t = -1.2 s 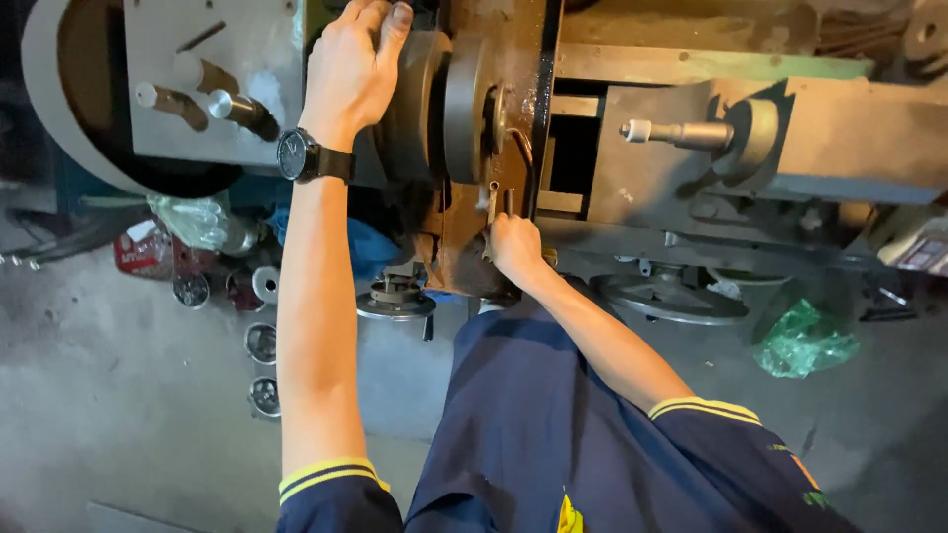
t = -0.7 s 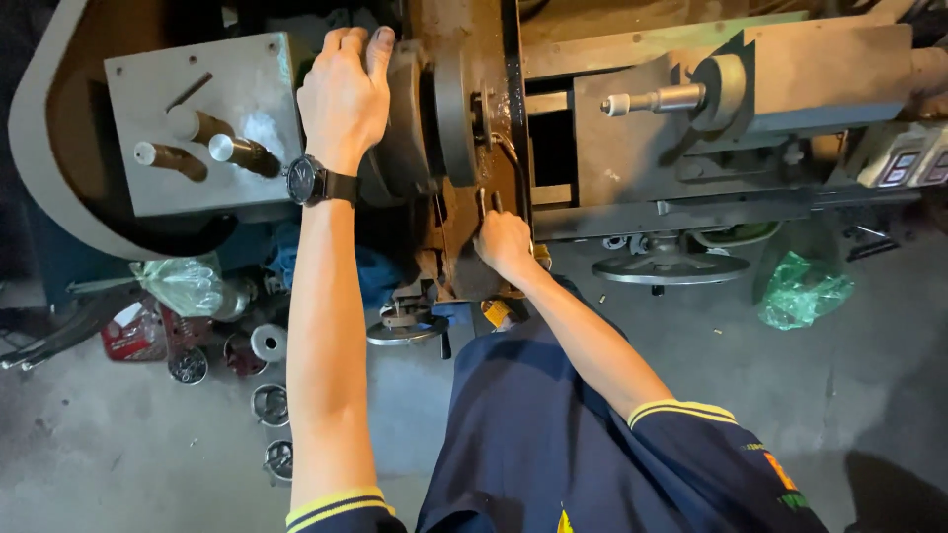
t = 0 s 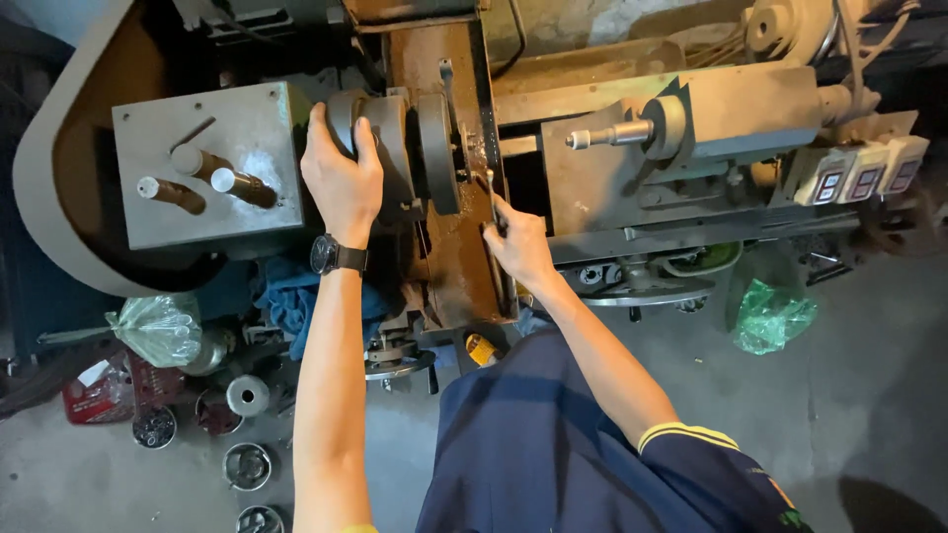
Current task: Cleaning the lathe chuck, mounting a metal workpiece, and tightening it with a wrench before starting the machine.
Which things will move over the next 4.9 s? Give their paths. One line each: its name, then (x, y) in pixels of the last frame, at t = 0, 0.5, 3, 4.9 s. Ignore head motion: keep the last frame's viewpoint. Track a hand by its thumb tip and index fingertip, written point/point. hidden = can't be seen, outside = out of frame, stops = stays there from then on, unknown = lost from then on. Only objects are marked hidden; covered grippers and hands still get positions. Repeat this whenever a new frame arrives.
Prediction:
small steel wrench: (493, 204) (486, 192) hidden (477, 272)
left hand: (359, 121)/(321, 102) (354, 123)/(326, 109) (464, 126)/(448, 95) (464, 124)/(450, 96)
right hand: (490, 225)/(484, 198) (484, 222)/(482, 213) (485, 227)/(499, 225) (476, 155)/(479, 133)

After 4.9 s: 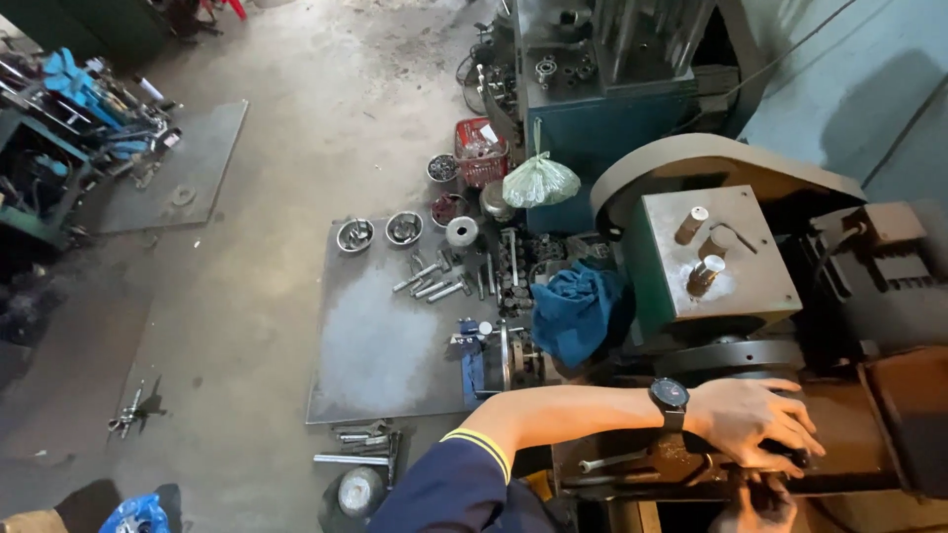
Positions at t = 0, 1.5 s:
small metal workpiece: (760, 472) outside
left hand: (794, 471)/(821, 458) outside
right hand: (741, 472)/(769, 479) (529, 335)/(555, 323)

